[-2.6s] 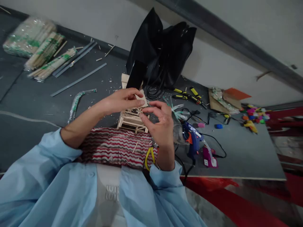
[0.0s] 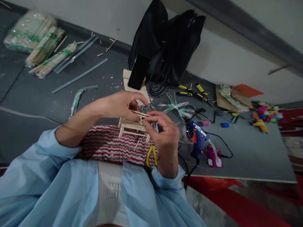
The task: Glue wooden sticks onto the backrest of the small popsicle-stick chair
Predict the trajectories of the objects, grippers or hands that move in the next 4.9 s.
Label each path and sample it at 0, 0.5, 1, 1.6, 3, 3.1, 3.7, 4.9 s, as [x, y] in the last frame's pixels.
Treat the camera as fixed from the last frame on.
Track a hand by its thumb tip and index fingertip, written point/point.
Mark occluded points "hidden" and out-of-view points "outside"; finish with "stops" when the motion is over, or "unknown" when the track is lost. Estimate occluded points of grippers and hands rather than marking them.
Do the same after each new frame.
small wooden flower ornament: [142, 118] [141, 119] [141, 118] [141, 118] [142, 118] [143, 117] [159, 125] [160, 122]
yellow and red scissors: [152, 155] [152, 155] [152, 155] [152, 155] [152, 155] [152, 155] [152, 155] [155, 145]
left hand: [138, 117]/[147, 106] [139, 118]/[148, 104] [139, 117]/[148, 104] [138, 117]/[148, 105] [135, 109]/[148, 107] [136, 108]/[147, 106] [144, 116]/[154, 111] [161, 125]/[160, 125]
right hand: [144, 121]/[143, 122] [145, 121]/[143, 121] [142, 121]/[143, 121] [144, 121]/[142, 122] [146, 118]/[145, 120] [147, 118]/[147, 119] [162, 129]/[162, 130] [155, 152]/[159, 140]

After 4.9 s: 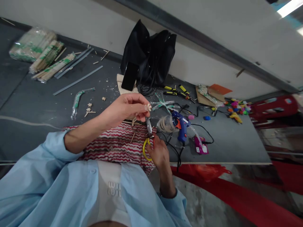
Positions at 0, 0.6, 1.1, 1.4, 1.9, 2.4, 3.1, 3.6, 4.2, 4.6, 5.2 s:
small wooden stick chair: [130, 120] [130, 120] [130, 120] [130, 120] [130, 120] [130, 120] [130, 120] [130, 120] [129, 108] [130, 109] [131, 110]
small wooden flower ornament: [149, 107] [144, 103] [140, 100] [141, 99] [142, 101] [141, 103] [138, 101] [133, 103] [133, 107] [134, 110] [134, 110]
left hand: [150, 108]/[149, 109] [145, 106]/[146, 103] [140, 102]/[144, 100] [140, 101]/[141, 100] [142, 102]/[141, 101] [142, 104]/[140, 101] [132, 90]/[134, 89] [133, 95]/[136, 96] [130, 104]/[136, 102] [131, 107]/[138, 104] [131, 108]/[138, 104]
right hand: [150, 144]/[153, 134] [151, 145]/[154, 137] [152, 145]/[155, 133] [153, 135]/[156, 128] [148, 114]/[149, 107] [146, 108]/[144, 104] [142, 101]/[141, 101] [138, 102]/[136, 103] [137, 107]/[135, 108] [136, 109]/[135, 110] [136, 110]/[136, 112]

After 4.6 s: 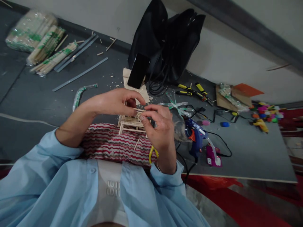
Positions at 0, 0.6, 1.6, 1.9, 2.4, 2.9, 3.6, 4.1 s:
left hand: [135, 112]/[144, 108] [136, 114]/[144, 108] [136, 116]/[144, 111] [136, 116]/[144, 110] [134, 111]/[144, 108] [136, 117]/[145, 109] [135, 117]/[144, 109] [137, 119]/[145, 109]
right hand: [142, 115]/[140, 116] [142, 116]/[141, 119] [142, 120]/[141, 122] [142, 120]/[141, 123] [143, 120]/[141, 123] [143, 121]/[141, 123] [147, 119]/[145, 122] [167, 134]/[164, 134]

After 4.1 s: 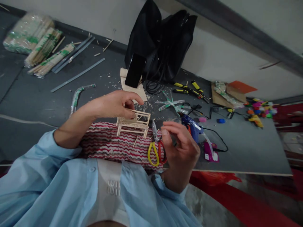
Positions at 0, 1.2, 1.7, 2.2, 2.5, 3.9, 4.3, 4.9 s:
blue hot glue gun: [192, 126] [192, 131] [214, 141] [186, 129] [170, 121] [170, 121] [173, 121] [173, 126]
left hand: [134, 116]/[142, 106] [135, 117]/[143, 107] [134, 119]/[144, 105] [135, 119]/[144, 98] [135, 119]/[145, 96] [135, 119]/[146, 98] [136, 119]/[145, 99] [136, 118]/[144, 100]
right hand: [163, 130]/[160, 130] [190, 140]/[185, 141] [208, 148]/[196, 140] unknown

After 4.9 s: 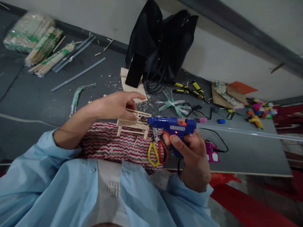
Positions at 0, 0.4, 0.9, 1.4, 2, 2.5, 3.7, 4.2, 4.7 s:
blue hot glue gun: [174, 126] [171, 130] [170, 129] [169, 129] [171, 130] [171, 131] hidden [192, 127] [191, 128]
right hand: [170, 133]/[168, 137] [164, 137]/[167, 127] [164, 136]/[167, 125] [162, 137]/[165, 125] [166, 137]/[170, 126] [166, 137]/[167, 129] unknown

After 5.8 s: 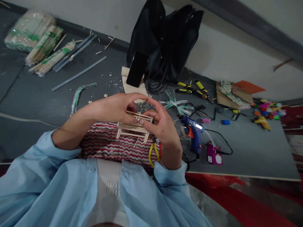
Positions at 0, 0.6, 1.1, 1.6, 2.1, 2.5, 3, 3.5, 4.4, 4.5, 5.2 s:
right hand: [138, 120]/[144, 99] [138, 121]/[141, 102] stops

